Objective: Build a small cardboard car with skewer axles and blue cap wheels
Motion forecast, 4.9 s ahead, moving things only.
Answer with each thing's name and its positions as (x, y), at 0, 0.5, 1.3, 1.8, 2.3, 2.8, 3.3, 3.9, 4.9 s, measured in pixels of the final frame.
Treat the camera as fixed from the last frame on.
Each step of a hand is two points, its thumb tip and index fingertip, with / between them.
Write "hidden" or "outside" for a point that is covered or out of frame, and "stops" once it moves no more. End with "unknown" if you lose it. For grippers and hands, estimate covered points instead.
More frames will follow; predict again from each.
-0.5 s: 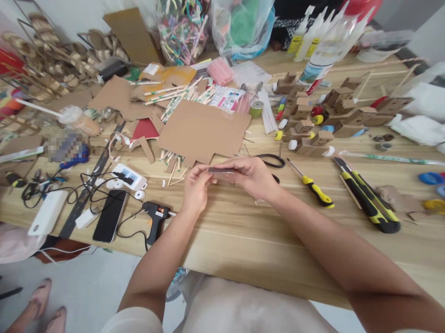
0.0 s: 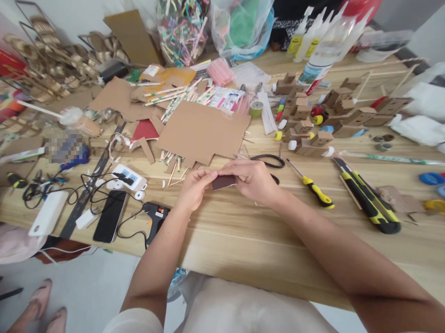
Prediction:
small cardboard panel with maroon back: (224, 181) (223, 180) (222, 180) (219, 171) (223, 166) (227, 172) (225, 168) (225, 172) (220, 172)
left hand: (219, 171)/(213, 176) (219, 171)/(217, 171) (221, 172)/(216, 172) (208, 165)/(214, 167) (221, 173)/(214, 174) (228, 178)/(219, 179) (221, 172)/(220, 171) (216, 172)/(220, 175) (220, 176)/(219, 163)
right hand: (232, 175)/(209, 181) (223, 175)/(215, 176) (221, 174)/(216, 179) (225, 168)/(215, 173) (219, 163)/(228, 179) (219, 166)/(232, 179) unknown

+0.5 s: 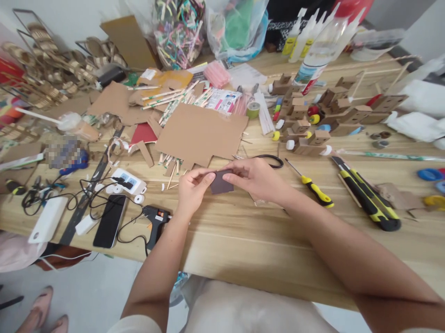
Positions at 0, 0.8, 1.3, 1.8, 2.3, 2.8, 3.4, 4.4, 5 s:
small cardboard panel with maroon back: (222, 182) (221, 181) (218, 173) (221, 168) (226, 173) (224, 170) (224, 173) (219, 173) (216, 176)
left hand: (218, 173)/(216, 173) (220, 173)/(215, 174) (207, 168)/(213, 169) (220, 175)/(213, 176) (227, 180)/(218, 181) (219, 174)/(219, 172) (215, 174)/(219, 177) (218, 178)/(217, 165) (219, 177)/(219, 173)
right hand: (222, 176)/(214, 178) (220, 176)/(215, 181) (223, 170)/(214, 175) (217, 165)/(227, 180) (217, 168)/(231, 180) unknown

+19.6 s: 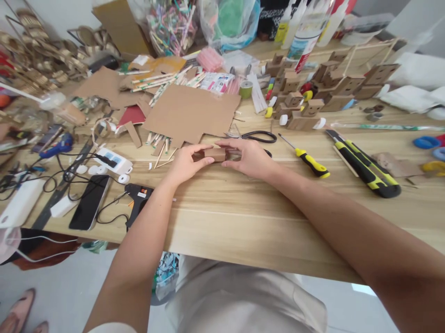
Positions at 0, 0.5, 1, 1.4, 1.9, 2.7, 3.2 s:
right hand: (219, 163)/(208, 148) (220, 165)/(212, 145) (220, 165)/(217, 150) (221, 165)/(216, 151) (220, 160)/(221, 154) (220, 159)/(220, 157) (221, 159)/(221, 158)

